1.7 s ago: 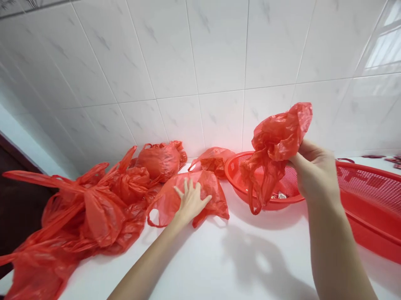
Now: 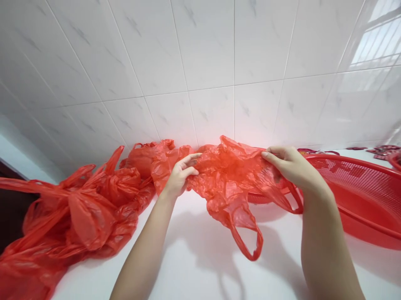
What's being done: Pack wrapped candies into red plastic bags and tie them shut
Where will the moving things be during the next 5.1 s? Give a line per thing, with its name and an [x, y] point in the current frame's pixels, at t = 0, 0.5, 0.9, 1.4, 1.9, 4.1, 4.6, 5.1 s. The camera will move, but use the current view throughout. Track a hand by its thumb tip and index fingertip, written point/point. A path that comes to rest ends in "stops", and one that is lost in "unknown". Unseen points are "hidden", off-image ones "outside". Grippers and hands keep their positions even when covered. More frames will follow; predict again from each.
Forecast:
red plastic bag: [231, 179] [215, 176] [203, 185] [214, 204] [229, 211] [231, 239] [239, 219] [243, 223]
left hand: [198, 171]/[202, 156] [190, 158]/[189, 156] [191, 161]/[191, 160] [202, 171]/[206, 169] [211, 207]/[206, 212] [215, 226]/[221, 238] [207, 217]/[227, 220] [211, 219]/[217, 229]
right hand: [259, 153]/[272, 165] [248, 154]/[248, 141] [235, 180]/[222, 167] [243, 184]/[232, 182] [238, 212]/[245, 213] [257, 245]/[252, 248] [266, 227]/[269, 240] [266, 237]/[262, 214]

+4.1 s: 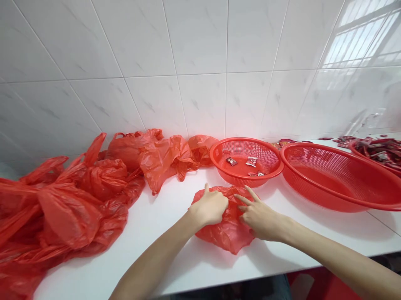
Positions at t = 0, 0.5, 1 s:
red plastic bag: [227, 221] [233, 203] [237, 206]
left hand: [213, 211]/[218, 220] [204, 204]/[222, 205] [208, 205]/[214, 213]
right hand: [250, 223]/[245, 226] [257, 207]/[260, 218] [256, 216]/[252, 197]

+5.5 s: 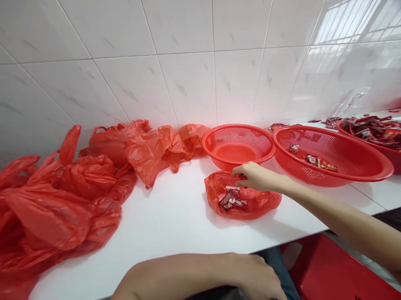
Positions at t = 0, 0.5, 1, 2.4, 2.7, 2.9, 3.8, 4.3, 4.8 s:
red plastic bag: [242, 198] [242, 198] [234, 197] [245, 193] [245, 193] [245, 193] [245, 193] [218, 200] [215, 189]
red plastic colander basket: [238, 147] [238, 147] [238, 147] outside [391, 124] [383, 137] [305, 150] stops
red plastic colander basket: [329, 154] [329, 154] [329, 154] [317, 159] [277, 151] [253, 146] [243, 146] stops
left hand: outside [284, 297]/outside [224, 210]/[229, 211] [295, 156]/[295, 162] unknown
right hand: [238, 183]/[239, 185] [238, 189]/[233, 189] [243, 193]/[238, 189] outside unknown

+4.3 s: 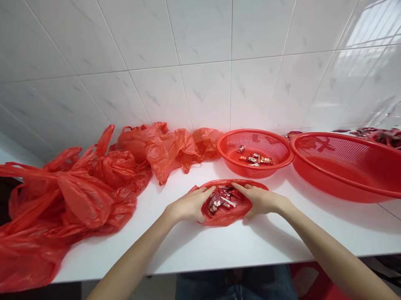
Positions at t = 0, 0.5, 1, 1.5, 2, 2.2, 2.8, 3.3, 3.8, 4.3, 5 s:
red plastic bag: [224, 203] [221, 190] stops
red candy packet with white emblem: hidden hidden [216, 186] [222, 182] [213, 186] [215, 199] hidden hidden hidden hidden hidden
left hand: [205, 219]/[220, 190] [214, 191]/[214, 190] [213, 183]/[214, 183] [217, 189]/[217, 178] [204, 187]/[208, 179] [208, 193]/[214, 193] [220, 193]/[223, 188] [214, 188]/[219, 186] [219, 193]/[222, 187] [221, 189]/[218, 183] [219, 184]/[219, 185]
right hand: [246, 221]/[231, 182] [222, 205]/[214, 191] [223, 182]/[217, 187] [226, 184]/[226, 173] [224, 192]/[221, 183] [225, 201]/[219, 194] [236, 191]/[231, 183] [236, 192]/[229, 181] [227, 181]/[226, 179] [227, 184]/[227, 173] [228, 183]/[226, 178]

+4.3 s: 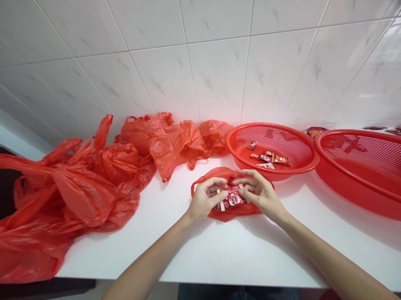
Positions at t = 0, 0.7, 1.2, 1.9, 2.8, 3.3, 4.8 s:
red candy packet with white ends: [232, 197] [234, 197] [234, 188] [231, 187] [229, 192] [233, 195] [229, 195]
left hand: [230, 193]/[226, 185] [229, 189]/[228, 188] [225, 182]/[230, 192] [230, 192]/[231, 186] [235, 197]/[233, 190] [227, 186]/[222, 198] [229, 187]/[230, 204]
right hand: [238, 189]/[238, 175] [240, 188]/[237, 180] [243, 185]/[245, 184] [239, 186]/[240, 183] [238, 189]/[240, 191] [239, 192]/[243, 192] [235, 194]/[230, 201]

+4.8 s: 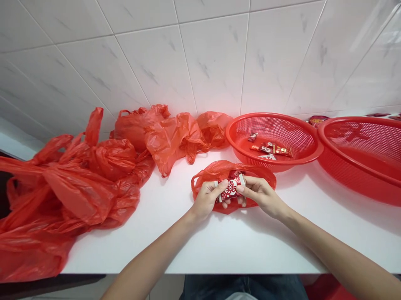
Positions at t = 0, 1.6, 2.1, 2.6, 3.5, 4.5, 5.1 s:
red plastic bag: [232, 186] [232, 186] [232, 186] [230, 189] [227, 208] [262, 221] [275, 218]
handful of wrapped candies: [226, 185] [226, 185] [226, 185] [226, 185] [224, 231] [244, 240] [258, 233]
red candy packet with white ends: [231, 188] [218, 181] [218, 181] [218, 181] hidden hidden hidden
right hand: [237, 187]/[232, 195] [246, 180]/[241, 183] [253, 185]/[250, 192] [272, 193]/[254, 185] [302, 144]/[302, 143] unknown

